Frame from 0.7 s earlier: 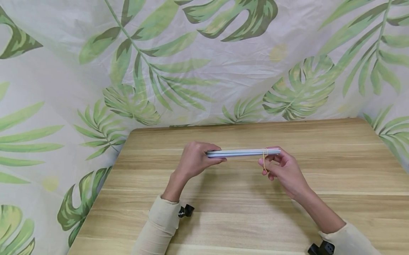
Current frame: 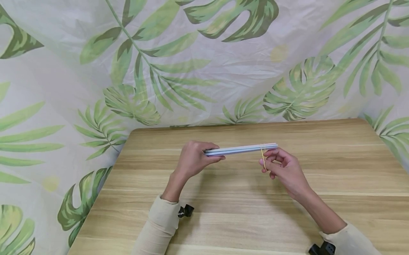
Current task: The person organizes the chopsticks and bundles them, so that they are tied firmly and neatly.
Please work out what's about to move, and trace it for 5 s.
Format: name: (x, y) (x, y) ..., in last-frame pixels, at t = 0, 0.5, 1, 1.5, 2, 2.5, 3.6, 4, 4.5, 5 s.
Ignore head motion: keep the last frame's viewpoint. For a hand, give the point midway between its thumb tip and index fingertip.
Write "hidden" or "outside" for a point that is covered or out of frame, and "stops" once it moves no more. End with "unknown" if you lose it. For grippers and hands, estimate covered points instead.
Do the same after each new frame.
bundle of pale blue chopsticks: (241, 149) (239, 147) (237, 148) (237, 144) (238, 143) (240, 148) (246, 160) (247, 162) (244, 159) (243, 157)
yellow rubber band: (263, 157) (260, 157) (257, 160) (262, 158) (264, 154) (273, 152) (267, 160) (266, 166) (269, 163) (259, 157)
left hand: (214, 154) (213, 154) (212, 155) (213, 153) (213, 151) (213, 153) (218, 162) (217, 163) (216, 161) (215, 160)
right hand: (254, 159) (251, 162) (243, 168) (252, 156) (256, 150) (264, 143) (252, 158) (252, 161) (258, 159) (259, 158)

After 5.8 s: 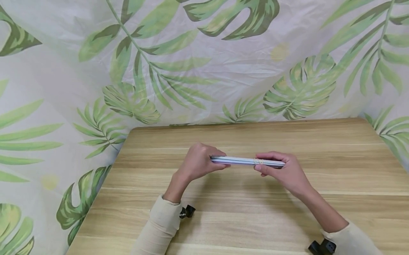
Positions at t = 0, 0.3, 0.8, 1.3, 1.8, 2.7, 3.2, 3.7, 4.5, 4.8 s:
bundle of pale blue chopsticks: (247, 161) (244, 153) (245, 155) (247, 156) (245, 154) (242, 158) (243, 158) (244, 157) (242, 161) (243, 162)
yellow rubber band: (259, 162) (255, 153) (256, 155) (255, 156) (253, 154) (247, 159) (249, 157) (248, 157) (247, 161) (247, 163)
right hand: (248, 162) (256, 153) (257, 155) (248, 154) (252, 154) (235, 160) (238, 158) (242, 159) (236, 162) (234, 163)

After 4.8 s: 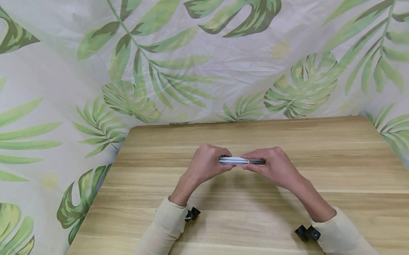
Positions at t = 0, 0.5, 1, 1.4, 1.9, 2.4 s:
yellow rubber band: hidden hidden (284, 161) (289, 160) (295, 159) (299, 161)
left hand: (224, 162) (222, 161) (220, 160) (219, 161) (217, 161) (213, 161)
right hand: (235, 162) (244, 160) (252, 159) (261, 158) (267, 161) (271, 162)

